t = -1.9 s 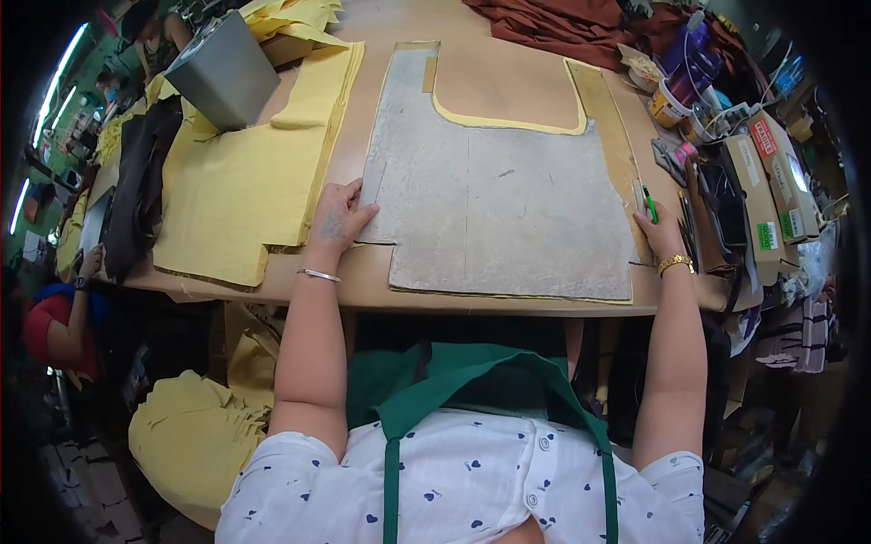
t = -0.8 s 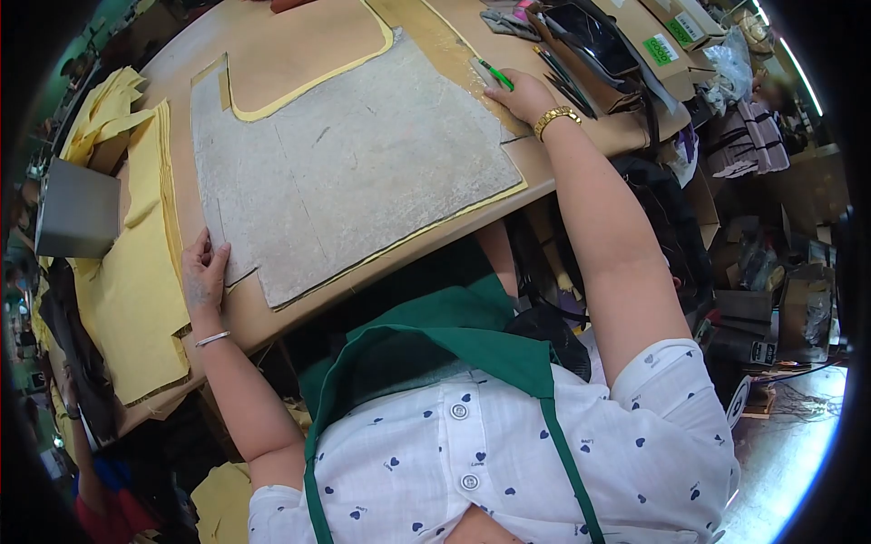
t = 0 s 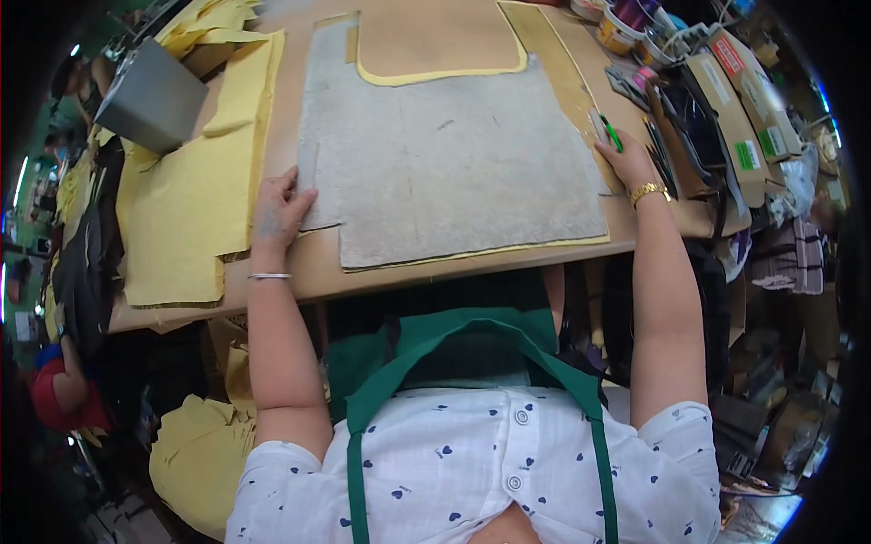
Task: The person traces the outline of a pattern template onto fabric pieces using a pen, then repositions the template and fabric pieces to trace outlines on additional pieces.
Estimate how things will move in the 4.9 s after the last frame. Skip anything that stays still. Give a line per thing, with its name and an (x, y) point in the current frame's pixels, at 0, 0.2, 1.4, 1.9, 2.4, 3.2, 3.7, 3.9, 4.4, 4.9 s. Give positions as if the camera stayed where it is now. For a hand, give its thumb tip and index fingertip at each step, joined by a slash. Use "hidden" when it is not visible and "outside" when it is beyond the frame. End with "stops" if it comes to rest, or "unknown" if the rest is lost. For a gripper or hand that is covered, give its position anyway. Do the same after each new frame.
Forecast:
green pen: (611, 133) (611, 134) (613, 135) (610, 133) (610, 133) (628, 122) (387, 252) (382, 258) (634, 218) (554, 218)
left hand: (312, 194)/(294, 168) (314, 194)/(293, 168) (310, 192)/(294, 166) (312, 192)/(297, 166) (313, 191)/(298, 166) (347, 222)/(336, 164) (359, 255)/(365, 177) stops
right hand: (596, 143)/(607, 132) (597, 143)/(607, 131) (598, 148)/(609, 138) (596, 145)/(608, 137) (596, 145)/(606, 134) (605, 131)/(594, 135) (359, 269)/(363, 260) (358, 271)/(364, 263) (609, 226)/(612, 223) (524, 228)/(530, 220)

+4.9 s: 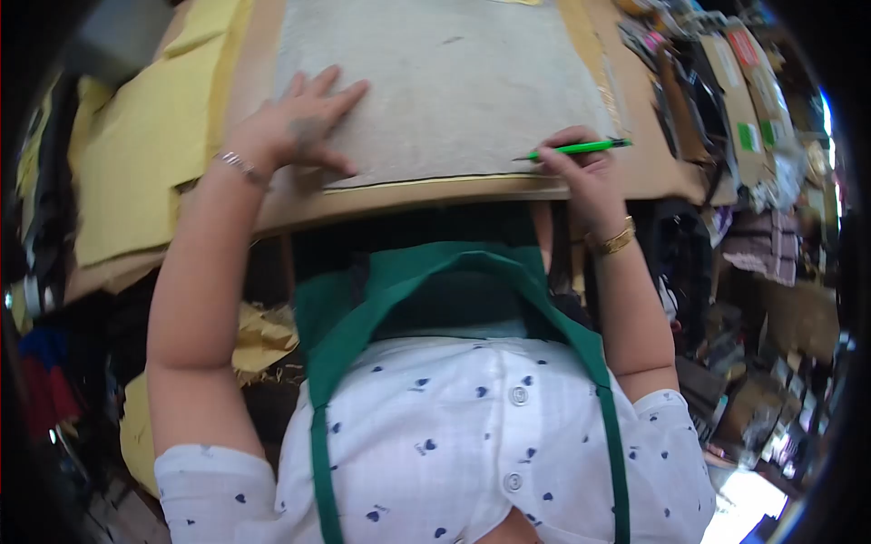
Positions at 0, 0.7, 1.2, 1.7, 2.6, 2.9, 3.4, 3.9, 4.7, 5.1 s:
green pen: (577, 148) (438, 161) (651, 160) (613, 140) (549, 104) (471, 27) (254, 74) (261, 64) outside (256, 73)
left hand: (336, 171)/(359, 83) (341, 169)/(358, 85) (336, 176)/(368, 83) (339, 170)/(359, 84) (404, 54)/(406, 43) (407, 27)/(382, 1) unknown
right hand: (543, 154)/(549, 147) (398, 175)/(409, 168) (629, 164)/(637, 165) (585, 135)/(593, 130) (542, 89)/(540, 98) (446, 29)/(451, 34) (244, 108)/(261, 97) (250, 95)/(264, 83) outside (250, 105)/(260, 90)

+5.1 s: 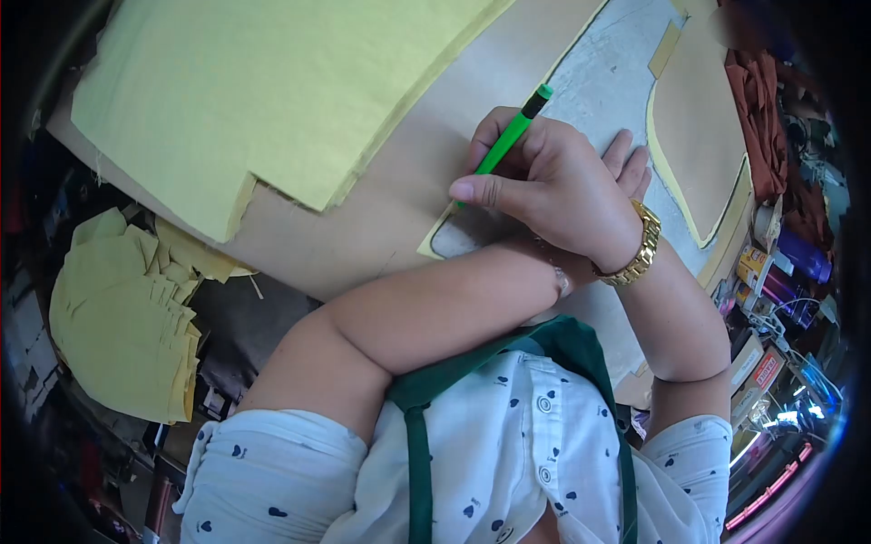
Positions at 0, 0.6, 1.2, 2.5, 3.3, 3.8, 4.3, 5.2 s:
green pen: (502, 147) (581, 77) outside (732, 110) outside outside (721, 41) (726, 265)
left hand: (630, 232)/(647, 168) (642, 218)/(642, 158) (632, 238)/(648, 174) (682, 68)/(683, 48) (680, 30)/(680, 4) (680, 29)/(678, 8) (674, 26)/(674, 6) (671, 27)/(669, 4)
right hand: (460, 196)/(482, 174) (534, 96)/(551, 90) outside (735, 86)/(728, 95) outside outside (704, 26)/(707, 31) (714, 254)/(717, 253)

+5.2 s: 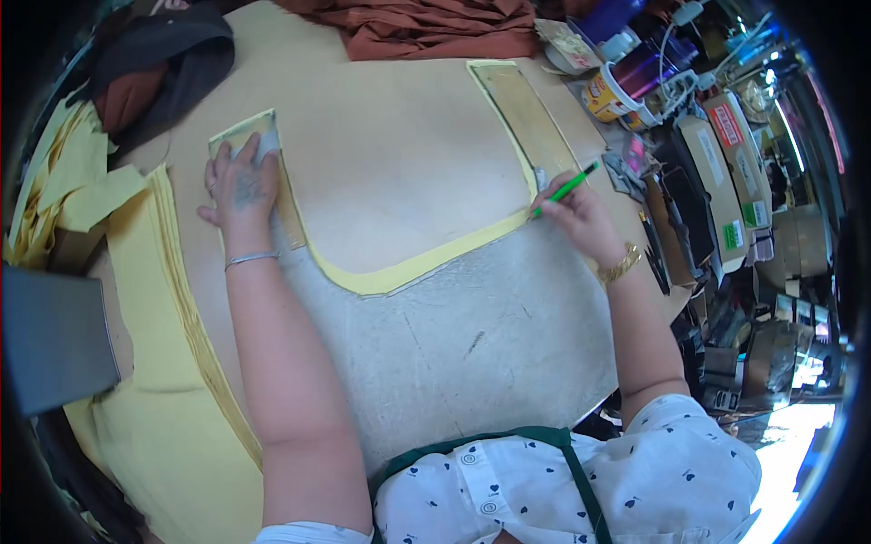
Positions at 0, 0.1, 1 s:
green pen: (565, 189) (567, 161) (300, 82)
right hand: (542, 204)/(545, 195) (549, 180)/(550, 168) (277, 100)/(289, 92)

